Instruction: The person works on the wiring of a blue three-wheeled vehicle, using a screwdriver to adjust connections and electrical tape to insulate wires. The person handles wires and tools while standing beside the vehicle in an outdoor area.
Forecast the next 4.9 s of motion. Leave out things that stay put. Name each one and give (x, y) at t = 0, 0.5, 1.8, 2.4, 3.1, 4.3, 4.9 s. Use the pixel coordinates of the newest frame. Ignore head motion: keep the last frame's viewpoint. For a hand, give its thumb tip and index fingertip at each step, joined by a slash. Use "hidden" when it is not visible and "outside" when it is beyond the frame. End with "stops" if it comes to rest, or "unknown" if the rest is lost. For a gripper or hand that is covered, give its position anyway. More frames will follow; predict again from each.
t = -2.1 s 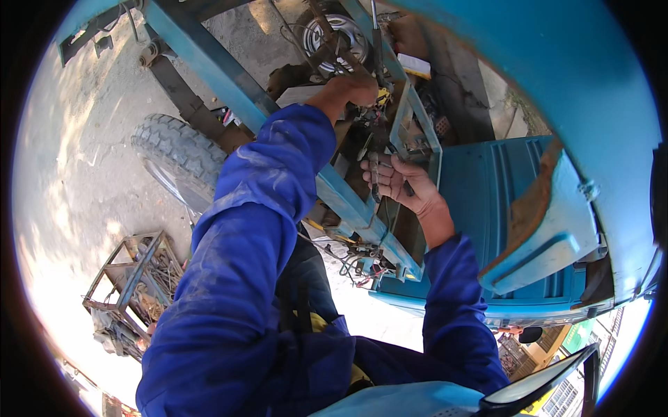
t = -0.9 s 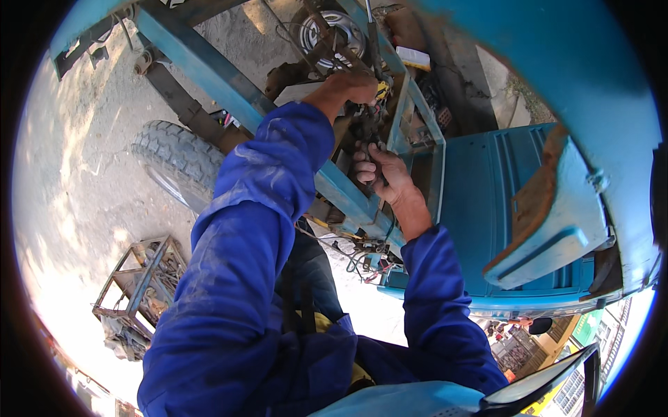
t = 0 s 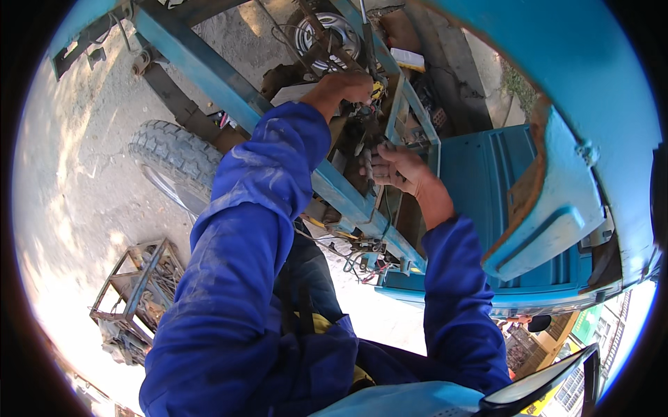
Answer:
dark metal pliers: (374, 149) (379, 140) (387, 125) stops
right hand: (381, 145)/(371, 154) (379, 136)/(374, 144) (391, 135)/(394, 132) (388, 135)/(394, 139) (398, 136)/(401, 139) (388, 136)/(392, 140) (387, 142)/(394, 147)

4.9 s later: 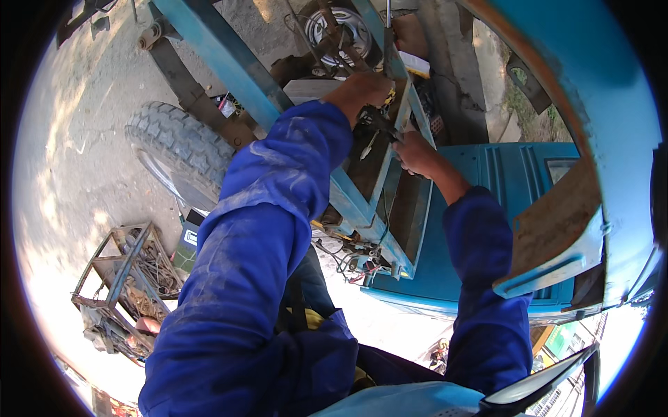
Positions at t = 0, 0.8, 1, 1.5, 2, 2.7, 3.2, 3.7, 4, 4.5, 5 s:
dark metal pliers: (390, 130) (397, 140) (403, 144) (400, 160) (400, 216) (355, 256) (175, 294) (130, 311) hidden hidden hidden
left hand: (376, 101)/(378, 95) (367, 99)/(369, 91) (367, 103)/(369, 97) (369, 107)/(367, 98) (366, 101)/(362, 93) (367, 274)/(363, 244) (163, 289)/(173, 284) (130, 309)/(133, 311) (190, 256)/(197, 255) (279, 257)/(280, 248) (269, 224)/(266, 215)
right hand: (391, 147)/(397, 153) (401, 149)/(401, 154) (402, 153)/(401, 159) (398, 161)/(394, 167) (408, 211)/(402, 210) (349, 287)/(366, 260) (343, 284)/(342, 259) (334, 285)/(339, 264) (343, 294)/(343, 285) (353, 309)/(350, 304) (353, 329)/(351, 325)

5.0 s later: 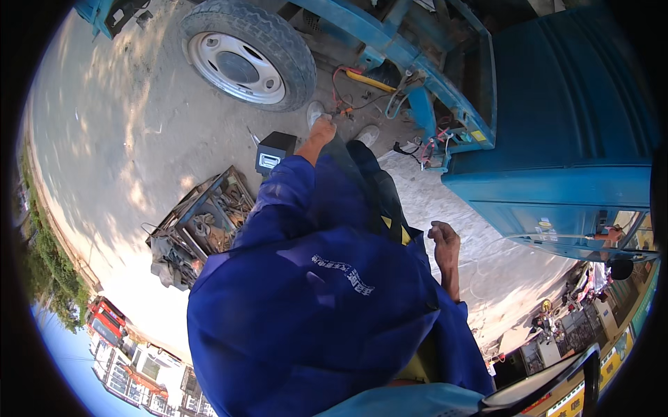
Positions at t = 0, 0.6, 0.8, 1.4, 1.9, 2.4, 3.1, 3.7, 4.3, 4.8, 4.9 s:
red-tipped circuit tester with red lead: (336, 96) (332, 99) (334, 106) (353, 132) (366, 126) (406, 114) (402, 7) (395, 2) (384, 2) (369, 2) (369, 22)
left hand: (334, 124)/(331, 118) (335, 111)/(336, 114) (335, 111)/(340, 113) (335, 171)/(331, 170) (308, 190)/(302, 183) (377, 222)/(387, 217) (340, 63)/(345, 42) (318, 22)/(320, 12) outside outside outside
right hand: (435, 227)/(432, 224) (417, 208)/(418, 202) (371, 171)/(381, 152) (389, 95)/(381, 99) (366, 112)/(361, 104) (398, 75)/(371, 75) (401, 1)/(401, 3) (402, 5)/(403, 7) (389, 3)/(390, 5) (360, 22)/(363, 21) (358, 47)/(360, 45)

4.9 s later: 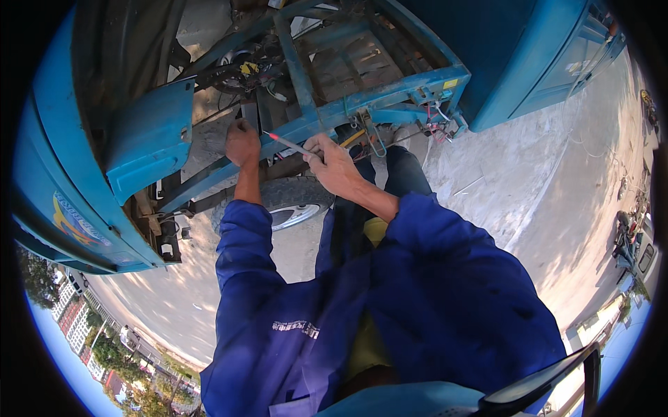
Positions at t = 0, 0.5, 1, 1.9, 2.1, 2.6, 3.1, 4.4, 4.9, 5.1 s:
red-tipped circuit tester with red lead: (291, 145) (439, 144) (436, 140) (431, 140) (432, 139) (430, 140) (420, 155) (385, 128) (348, 112) (342, 107)
black vehicle wire: (224, 111) (223, 112) (221, 113) (222, 113) (222, 112) (237, 115) (238, 110) (242, 84) (243, 84) (250, 80)
left hand: (244, 122)/(243, 121) (241, 122)/(238, 123) (239, 122)/(237, 125) (242, 122)/(240, 123) (243, 121)/(241, 123) (245, 122)/(244, 124) (250, 113)/(247, 114) (255, 81)/(250, 85) stops
right hand: (310, 153)/(309, 147) (437, 151)/(433, 152) (442, 145)/(440, 145) (429, 143)/(422, 148) (429, 142)/(422, 147) (427, 144)/(422, 148) (420, 161)/(420, 164) (383, 136)/(385, 132) (352, 120)/(355, 114) (347, 115)/(349, 109)

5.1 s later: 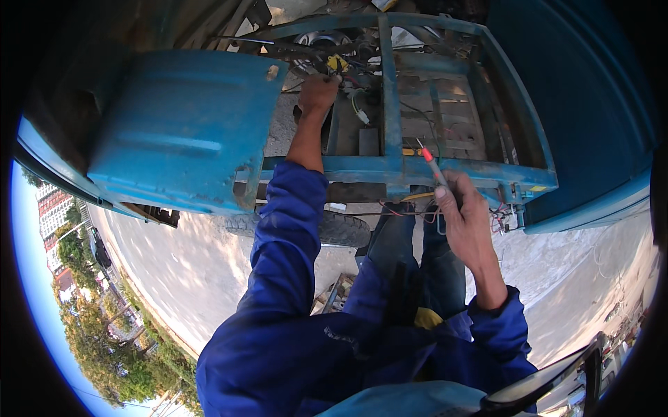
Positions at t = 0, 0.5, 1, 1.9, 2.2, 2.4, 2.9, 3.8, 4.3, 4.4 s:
red-tipped circuit tester with red lead: (437, 173) (427, 173) (430, 170) (435, 148) (370, 78) (348, 69) (340, 70) (399, 104) (421, 248) (411, 249)
left hand: (339, 77)/(330, 80) (336, 73)/(333, 80) (332, 76)/(318, 79) (339, 84)/(329, 83) (339, 80)/(331, 83) (338, 79)/(332, 82) (335, 82)/(331, 83) (352, 121)/(350, 114) (411, 260)/(411, 254) (406, 255)/(406, 252)
right hand: (441, 188)/(443, 178) (433, 186)/(436, 179) (435, 183)/(436, 177) (419, 160)/(423, 161) (364, 88)/(372, 91) (345, 78)/(355, 79) (339, 79)/(345, 75) (390, 85)/(383, 96) (440, 255)/(443, 232) (458, 266)/(461, 246)

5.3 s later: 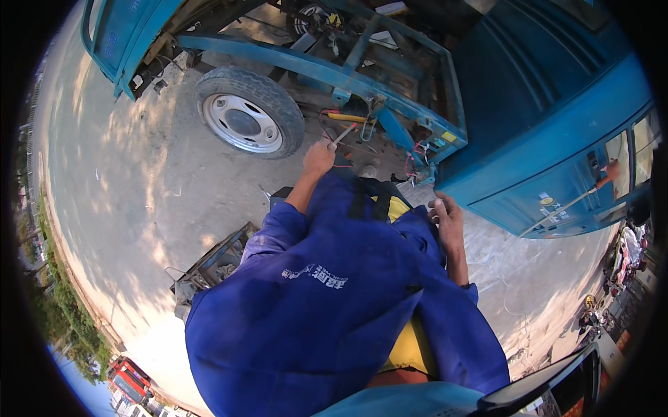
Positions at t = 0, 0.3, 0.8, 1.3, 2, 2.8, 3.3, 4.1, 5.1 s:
red-tipped circuit tester with red lead: (341, 137) (342, 123) (323, 110) (323, 110) (328, 114) (332, 118) (332, 118) (332, 118) hidden
left hand: (334, 144)/(330, 146) (332, 141)/(332, 142) (312, 117)/(309, 119) (313, 121)/(308, 126) (326, 123)/(325, 132) (365, 133)/(401, 138) (285, 148)/(321, 136) (228, 161)/(254, 144) (252, 272)/(253, 270)
right hand: (435, 200)/(435, 192) (432, 194)/(431, 187) (439, 194)/(436, 187) (439, 195)/(436, 188) (439, 195)/(437, 187) (368, 185)/(377, 144) (301, 201)/(296, 156) (282, 179)/(279, 144) (326, 140)/(322, 135)

